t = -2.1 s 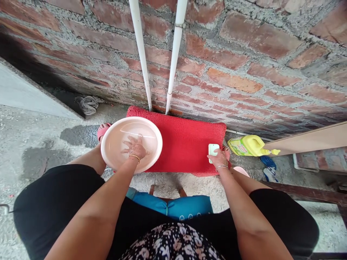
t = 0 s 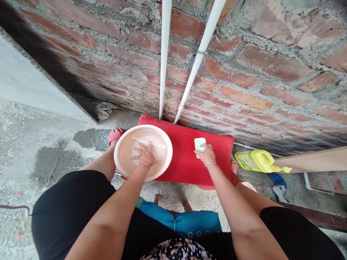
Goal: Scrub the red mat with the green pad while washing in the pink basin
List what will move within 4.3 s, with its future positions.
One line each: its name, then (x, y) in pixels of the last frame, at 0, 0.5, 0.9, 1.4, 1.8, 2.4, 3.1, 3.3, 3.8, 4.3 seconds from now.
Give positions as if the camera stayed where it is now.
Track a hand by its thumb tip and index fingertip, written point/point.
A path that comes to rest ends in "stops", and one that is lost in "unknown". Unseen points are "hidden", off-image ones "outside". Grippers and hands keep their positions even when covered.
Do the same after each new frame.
pale green scrubbing pad: (200, 147) (177, 138) (213, 145) (225, 150) (175, 130) (197, 133) (217, 142) (182, 137) (177, 138) (220, 147)
right hand: (196, 151)/(200, 147) (174, 145)/(177, 140) (208, 149)/(212, 146) (219, 152)/(224, 150) (171, 136)/(175, 132) (193, 138)/(196, 134) (212, 146)/(216, 143) (180, 144)/(182, 139) (176, 147)/(177, 140) (216, 152)/(220, 148)

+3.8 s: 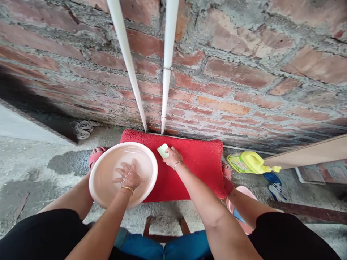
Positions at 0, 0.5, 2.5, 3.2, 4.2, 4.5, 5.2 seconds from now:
pale green scrubbing pad: (164, 152) (209, 154) (222, 155) (161, 161) (192, 173) (162, 172) (163, 185)
right hand: (164, 161)/(165, 153) (206, 160)/(210, 155) (217, 158)/(221, 154) (156, 172)/(158, 166) (188, 179)/(193, 173) (154, 183)/(158, 178) unknown

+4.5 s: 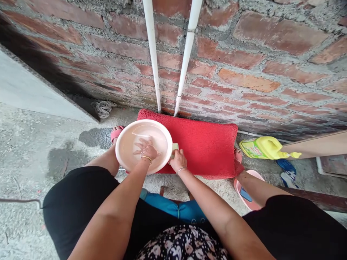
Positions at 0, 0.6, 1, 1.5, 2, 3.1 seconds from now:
pale green scrubbing pad: (175, 149) (176, 160) (177, 168) (188, 172) (204, 172) (176, 147)

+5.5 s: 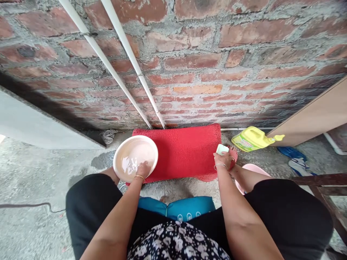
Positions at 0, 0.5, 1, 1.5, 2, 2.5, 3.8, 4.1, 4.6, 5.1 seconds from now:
pale green scrubbing pad: (222, 152) (169, 157) (185, 154) (209, 153) (169, 153) (220, 156) (174, 155) (165, 151) (179, 149) (226, 155)
right hand: (215, 153)/(222, 153) (171, 165)/(171, 160) (186, 163)/(186, 157) (203, 157)/(209, 156) (170, 160)/(170, 155) (214, 159)/(219, 157) (174, 163)/(174, 157) (164, 159)/(166, 153) (177, 156)/(180, 150) (218, 157)/(226, 156)

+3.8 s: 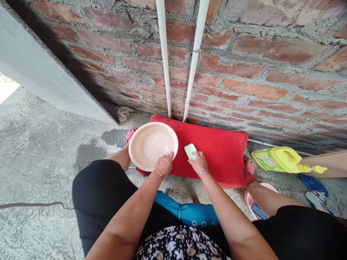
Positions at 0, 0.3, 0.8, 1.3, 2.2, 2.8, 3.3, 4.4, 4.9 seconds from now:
pale green scrubbing pad: (191, 152) (184, 146) (198, 148) (249, 169) (207, 152) (183, 142) (239, 156) (227, 147) (203, 136)
left hand: (168, 162)/(172, 153) (168, 163)/(172, 153) (168, 162)/(172, 153) (169, 160)/(172, 152) (170, 161)/(173, 152) (170, 162)/(172, 153) (170, 161)/(172, 152) (163, 154)/(158, 147) (164, 156)/(160, 145)
right hand: (190, 160)/(191, 154) (181, 154)/(184, 148) (195, 155)/(199, 148) (239, 168)/(247, 169) unknown

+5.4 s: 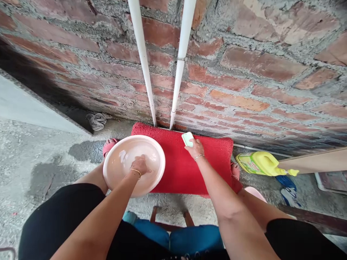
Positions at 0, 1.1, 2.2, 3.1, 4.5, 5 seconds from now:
pale green scrubbing pad: (188, 140) (189, 153) (184, 167) (222, 173) (207, 154) (187, 158)
right hand: (186, 148)/(188, 141) (186, 160)/(190, 154) (179, 175)/(183, 170) (216, 177)/(222, 177) (202, 160)/(207, 157) (184, 166)/(187, 160)

